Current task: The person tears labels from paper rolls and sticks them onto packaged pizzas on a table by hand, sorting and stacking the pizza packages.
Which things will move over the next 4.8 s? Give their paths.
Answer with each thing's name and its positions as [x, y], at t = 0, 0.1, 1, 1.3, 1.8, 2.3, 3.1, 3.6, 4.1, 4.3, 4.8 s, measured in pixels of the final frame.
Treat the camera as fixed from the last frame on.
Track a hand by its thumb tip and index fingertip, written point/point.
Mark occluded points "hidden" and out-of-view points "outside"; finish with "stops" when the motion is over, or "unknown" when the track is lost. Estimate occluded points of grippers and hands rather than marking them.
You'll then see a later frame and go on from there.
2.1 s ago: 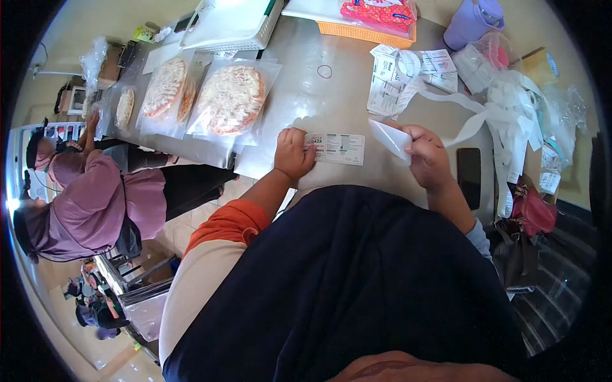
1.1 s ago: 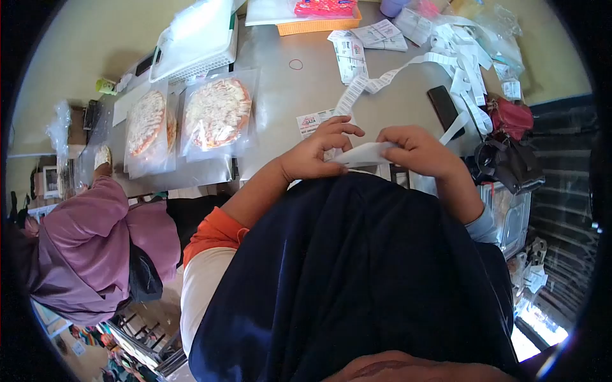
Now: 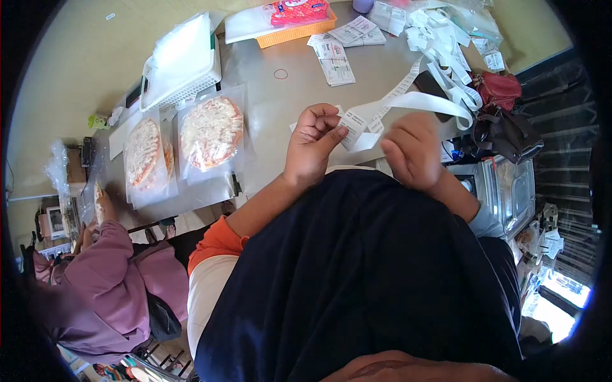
long white sticker strip: [368, 119] [370, 123] [395, 114] [406, 130] [408, 130] [409, 126] [402, 126] [395, 123] [380, 118] [376, 118] [375, 121]
printed label card: [324, 123] [324, 123] [324, 123] [324, 123] [324, 123] [324, 123] [325, 123] [318, 114] [215, 197] [216, 188] [237, 215]
left hand: [344, 132]/[337, 110] [349, 139]/[342, 117] [318, 120]/[315, 120] [319, 130]/[314, 131] [325, 133]/[314, 131] [314, 136]/[304, 117] [313, 135]/[298, 117] [299, 119]/[299, 117] [209, 205]/[212, 205] [213, 195]/[216, 195] [229, 216]/[232, 216]
right hand: [385, 140]/[394, 131] [376, 121]/[378, 132] [399, 109]/[404, 125] [408, 129]/[413, 143] [404, 137]/[406, 150] [406, 134]/[406, 147] [398, 133]/[404, 148] [392, 130]/[399, 144] [377, 126]/[387, 139] [373, 127]/[383, 139] [371, 133]/[381, 144]

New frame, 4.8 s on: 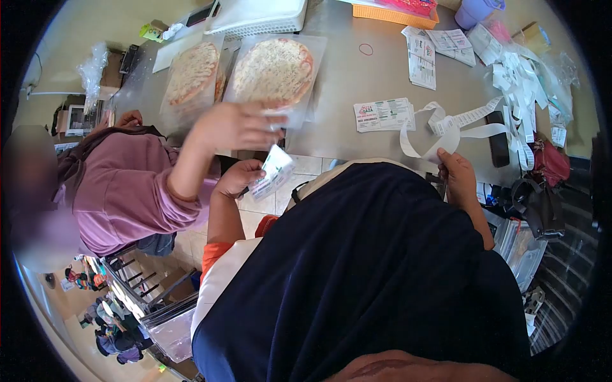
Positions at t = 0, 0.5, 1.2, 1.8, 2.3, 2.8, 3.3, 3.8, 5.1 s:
long white sticker strip: [447, 140] [443, 145] [461, 156] [479, 161] [469, 139] [462, 130] [437, 104] [436, 110] [439, 106]
bagged pizza: [273, 74] [273, 74] [289, 79] [385, 60] stops
printed label card: [272, 171] [249, 112] [283, 67] [399, 46] stops
left hand: [264, 170]/[267, 170] [241, 123]/[245, 120] [259, 60]/[270, 60] [364, 56]/[357, 53] [437, 160]/[447, 151] [408, 134]/[407, 127] [358, 126]/[357, 121] [364, 130]/[365, 126] [367, 136]/[365, 108]
right hand: [440, 149]/[443, 164] [435, 155]/[438, 170] [455, 162]/[451, 174] [471, 168]/[465, 181] [459, 143]/[454, 158] [453, 134]/[450, 150] [408, 114]/[410, 113] [405, 134]/[406, 132] [406, 133]/[409, 129]

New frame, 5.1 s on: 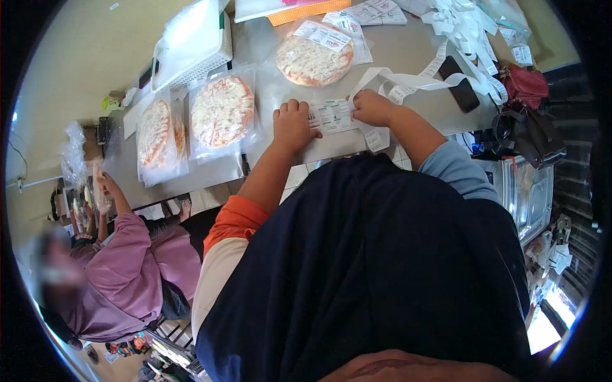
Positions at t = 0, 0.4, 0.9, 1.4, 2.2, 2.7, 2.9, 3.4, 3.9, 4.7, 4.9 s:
long white sticker strip: [378, 76] [371, 76] [367, 78] [366, 78] [366, 77] [376, 78] [394, 76] [414, 88] [398, 90] [369, 90] [371, 90]
bagged pizza: [222, 112] [222, 112] [222, 112] [222, 112] [221, 110] [216, 119] [214, 124] [313, 48] stops
printed label card: [331, 117] [331, 118] [330, 117] [243, 189] [213, 129] [211, 113] [215, 109] [326, 33] stops
left hand: [317, 133]/[305, 109] [311, 117]/[305, 114] [309, 125]/[303, 114] [233, 193]/[235, 195] [212, 145]/[212, 138] [186, 123]/[191, 121] [170, 98]/[179, 97] [290, 67]/[290, 69] [362, 128]/[364, 114] [321, 124]/[318, 123] [326, 128]/[322, 127]
right hand: [354, 116]/[357, 111] [356, 111]/[349, 105] [358, 106]/[350, 100] [360, 107]/[350, 100] [359, 108]/[349, 100] [366, 96]/[369, 95] [384, 92]/[387, 99] [404, 107]/[393, 112] [391, 92]/[379, 99] [359, 122]/[366, 123] [355, 130]/[357, 128]

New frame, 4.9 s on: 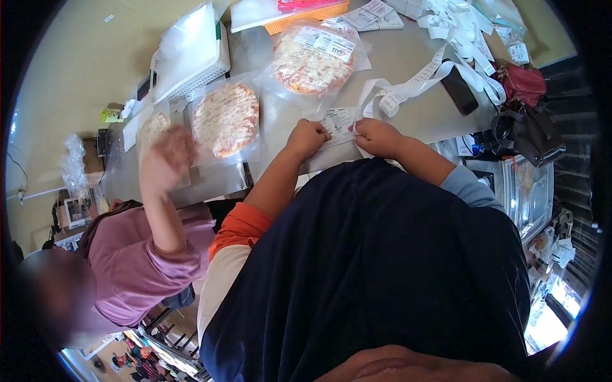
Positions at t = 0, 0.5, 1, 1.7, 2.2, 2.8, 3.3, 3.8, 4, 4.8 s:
long white sticker strip: [370, 97] [368, 93] [369, 92] [366, 91] [372, 99] [382, 103] [386, 103] [388, 103] [387, 102] [362, 105]
bagged pizza: [227, 119] [227, 119] [227, 119] [227, 119] [227, 119] [225, 120] [226, 135] [314, 56] stops
printed label card: [338, 125] [332, 123] [332, 126] [242, 197] [211, 153] [214, 125] [267, 79] [328, 38] stops
left hand: [327, 137]/[323, 136] [335, 138]/[317, 135] [314, 140]/[305, 131] [224, 204]/[227, 202] [211, 170]/[214, 168] [196, 153]/[207, 149] [158, 86]/[168, 85] [280, 66]/[283, 66] [274, 87]/[259, 86] [349, 135]/[342, 123]
right hand: [356, 139]/[357, 137] [356, 133]/[357, 133] [358, 129]/[363, 128] [355, 133]/[356, 132] [351, 133]/[356, 133] [355, 135]/[355, 133] [356, 136]/[358, 135] [357, 136]/[357, 134] [354, 134]/[359, 134] [354, 118]/[356, 130]

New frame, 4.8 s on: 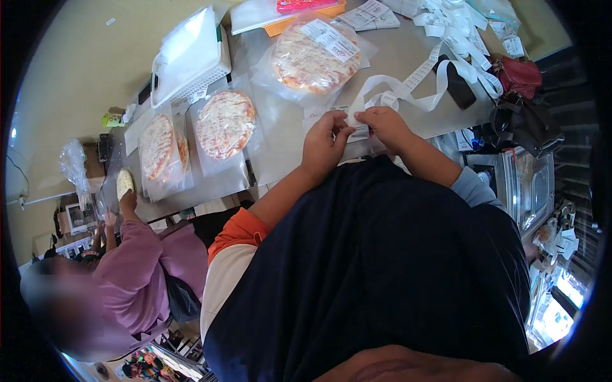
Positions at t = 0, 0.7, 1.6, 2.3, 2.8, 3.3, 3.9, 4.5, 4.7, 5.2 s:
long white sticker strip: [363, 100] [368, 98] [379, 90] [365, 89] [376, 89] [367, 89] [364, 87] [366, 84] [370, 81] [420, 73]
bagged pizza: [226, 124] [226, 124] [226, 124] [226, 124] [226, 124] [226, 124] [225, 125] [210, 127] [191, 130] [310, 46]
printed label card: [349, 126] [349, 126] [345, 123] [317, 118] [295, 115] [231, 180] [218, 136] [216, 126] [242, 100] [317, 41]
left hand: [351, 130]/[344, 118] [345, 127]/[340, 120] [341, 136]/[329, 132] [322, 137]/[314, 124] [276, 135]/[277, 132] [227, 192]/[232, 193] [230, 150]/[235, 148] [173, 144]/[179, 152] [140, 90]/[148, 96] [254, 51]/[254, 57]
right hand: [355, 113]/[358, 125] [364, 107]/[369, 118] [358, 132]/[364, 135] [358, 134]/[360, 133] [356, 134]/[360, 135] [352, 129]/[356, 129] [353, 131]/[357, 129] [359, 127]/[360, 125] [371, 107]/[374, 111] [441, 67]/[437, 77]

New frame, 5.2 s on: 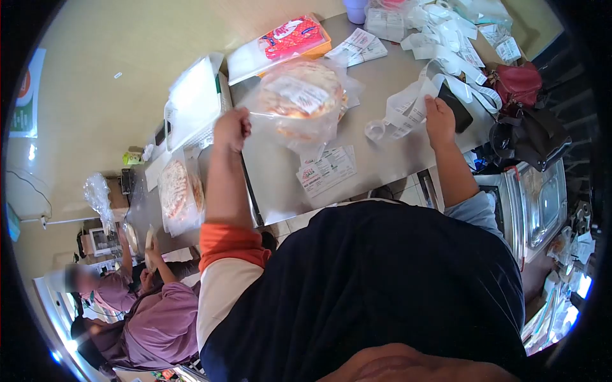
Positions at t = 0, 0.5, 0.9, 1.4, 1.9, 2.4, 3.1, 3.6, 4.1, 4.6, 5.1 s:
long white sticker strip: [409, 103] [383, 104] [383, 104] [383, 104] [383, 104] [383, 104] hidden hidden hidden hidden hidden
bagged pizza: [297, 94] [299, 94] [299, 94] [286, 89] [212, 172] [229, 202] [447, 229] hidden [538, 313] [541, 294] [530, 302]
printed label card: [298, 93] [293, 97] [291, 98] [301, 86] [218, 177] [238, 215] [464, 260] [533, 321] [531, 302] hidden hidden
left hand: [244, 109]/[244, 115] [263, 118]/[253, 116] [267, 122]/[268, 124] [243, 85]/[249, 88] [141, 195]/[146, 182] [173, 211]/[181, 204] [442, 261]/[476, 238] [565, 299]/[563, 304] [529, 277]/[528, 279] [515, 288]/[516, 284] [335, 187]/[330, 169]
right hand: [426, 97]/[424, 107] [354, 151]/[356, 133] [339, 179]/[325, 153] [335, 180]/[324, 156] [317, 172]/[314, 141] [318, 166]/[313, 143] [444, 205]/[411, 195] [525, 319]/[535, 293] [531, 320]/[527, 322] [534, 308]/[537, 315] [443, 195]/[457, 177]

